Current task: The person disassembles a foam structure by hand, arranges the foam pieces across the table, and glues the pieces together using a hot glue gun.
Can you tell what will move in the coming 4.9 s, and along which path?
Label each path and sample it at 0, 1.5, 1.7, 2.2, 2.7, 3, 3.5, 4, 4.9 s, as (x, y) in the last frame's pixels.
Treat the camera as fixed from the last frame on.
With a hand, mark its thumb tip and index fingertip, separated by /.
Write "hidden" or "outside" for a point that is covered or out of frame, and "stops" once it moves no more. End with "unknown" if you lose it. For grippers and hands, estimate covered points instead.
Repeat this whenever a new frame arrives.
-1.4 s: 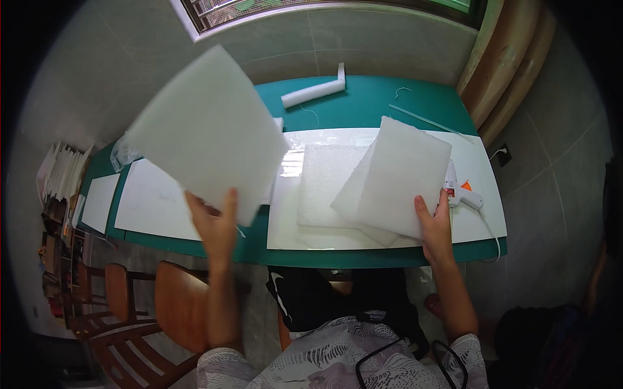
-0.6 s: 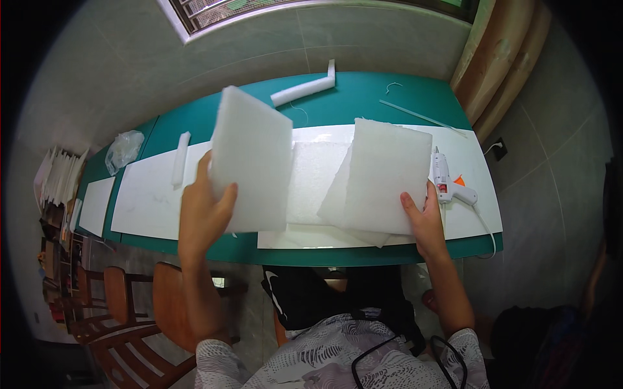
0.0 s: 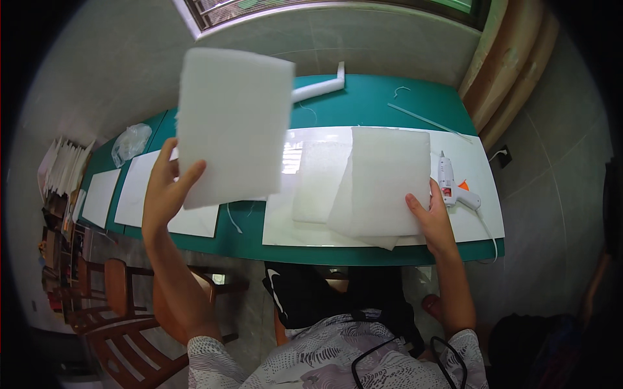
large white foam sheet: (235, 126) (331, 170) stops
small white foam panel: (391, 181) (434, 192) (464, 150) (405, 105) (418, 103) (407, 126) (398, 137) (413, 124) (394, 134)
small white foam panel: (343, 206) (375, 212) (221, 147) (249, 128) (240, 121) (246, 147) (259, 143) (233, 153) (251, 152)
left hand: (203, 160)/(194, 142) (360, 247)/(359, 220) (243, 197)/(226, 180) (276, 164)/(261, 147) (239, 156)/(220, 138) (236, 169)/(224, 151) (259, 176)/(247, 156) (234, 174)/(234, 169) (264, 188)/(262, 185)
right hand: (407, 193)/(418, 176) (450, 211)/(458, 188) (476, 179)/(488, 166) (398, 142)/(413, 125) (422, 133)/(432, 111) (430, 137)/(436, 104) (414, 152)/(418, 114) (436, 138)/(442, 107) (410, 154)/(412, 102)

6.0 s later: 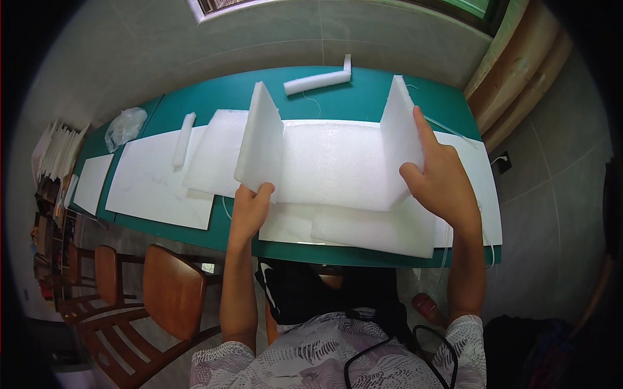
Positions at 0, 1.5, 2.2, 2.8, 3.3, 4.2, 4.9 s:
small white foam panel: (401, 141) (456, 140) (455, 137) (384, 115) (379, 118) (381, 118) (379, 125)
small white foam panel: (260, 141) (236, 165) stops
large white foam sheet: (374, 229) (374, 229) (395, 222) (361, 311) (358, 214) (388, 190) (250, 96)
left hand: (267, 184)/(268, 181) (298, 212)/(292, 205) (366, 247)/(377, 232) (311, 322)/(323, 314) (301, 191)/(315, 166) (302, 167)/(320, 144) (155, 119)/(145, 93)
right hand: (411, 169)/(421, 114) (445, 180)/(443, 172) (450, 179)/(448, 169) (393, 154)/(391, 146) (390, 151)/(386, 147) (390, 159)/(383, 152) (390, 160)/(384, 152)

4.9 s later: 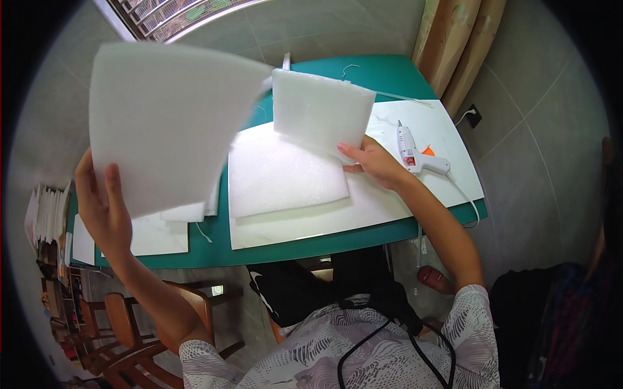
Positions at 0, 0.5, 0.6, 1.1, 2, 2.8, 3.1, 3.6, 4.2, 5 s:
small white foam panel: (321, 112) (340, 121) (345, 123) (354, 123) (358, 128) (351, 132) (355, 131) (351, 136) (358, 136) (359, 137)
large white foam sheet: (170, 126) (201, 180) (194, 184) stops
left hand: (112, 165)/(100, 146) (179, 171)/(169, 156) (210, 169)/(202, 151) (295, 198)/(292, 175) (299, 199)/(295, 176) (299, 199)/(294, 176) (299, 198)/(295, 176) (329, 182)/(321, 143) (307, 202)/(292, 171) (366, 186)/(354, 156)
right hand: (339, 143)/(335, 137) (346, 162)/(348, 157) (347, 167)/(349, 162) (354, 168)/(360, 183) (359, 180)/(364, 187) (358, 180)/(364, 181) (358, 181)/(364, 180) (358, 183)/(362, 176) (354, 188)/(365, 177) (422, 173)/(412, 144)

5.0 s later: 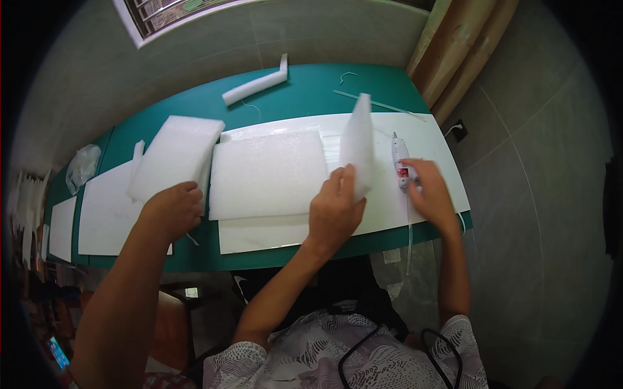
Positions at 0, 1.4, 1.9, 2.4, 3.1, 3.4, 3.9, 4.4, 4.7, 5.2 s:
large white foam sheet: (269, 175) (261, 176) (257, 179) (260, 176) (267, 180) stops
small white foam panel: (357, 146) (353, 175) stops
white hot glue gun: (402, 167) (424, 149) (394, 147) (359, 135) (356, 126) stops
left hand: (359, 195)/(351, 164) (332, 217)/(332, 199) (291, 221)/(290, 205) (294, 221)/(294, 205) (298, 222)/(300, 207) stops
right hand: (413, 185)/(406, 156) (427, 169)/(424, 166) (402, 170)/(401, 166) (364, 149)/(366, 151) (356, 146)/(361, 149) (357, 145)/(362, 148) (353, 145)/(358, 147) (353, 145)/(361, 150) stops

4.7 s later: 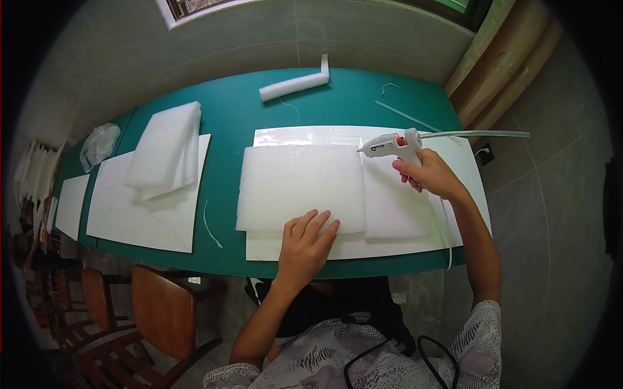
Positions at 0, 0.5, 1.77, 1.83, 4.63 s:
white hot glue gun: (395, 145) (395, 146) (395, 144) (396, 144) (404, 175)
right hand: (395, 164)/(400, 171) (394, 165)/(400, 171) (394, 161)/(397, 166) (394, 161)/(398, 167) (405, 194)/(410, 200)

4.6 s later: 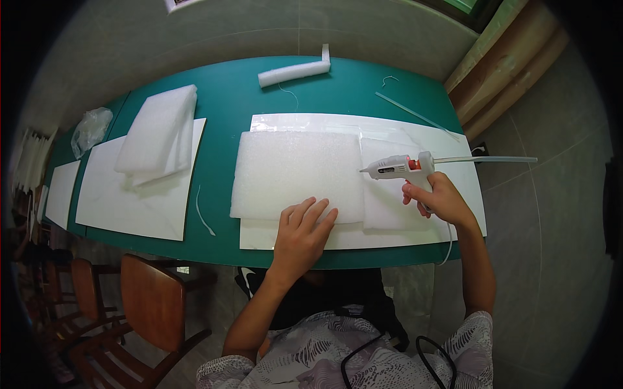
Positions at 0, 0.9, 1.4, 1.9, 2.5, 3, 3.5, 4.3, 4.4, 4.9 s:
small white foam panel: (391, 190) (391, 190) (391, 190) (391, 190) (391, 190) (391, 190) (415, 188) (432, 213) (445, 213) (381, 163)
white hot glue gun: (404, 168) (406, 204) (408, 207) (407, 207) (419, 198) (465, 179) (478, 174) (498, 174) (497, 173) (493, 173)
right hand: (405, 187)/(408, 193) (411, 227)/(411, 222) (411, 229)/(411, 224) (410, 227)/(411, 222) (422, 220)/(415, 218) (465, 197)/(451, 191) (478, 192)/(464, 188) (495, 189)/(483, 182) (495, 188)/(483, 182) (489, 188)/(477, 180)

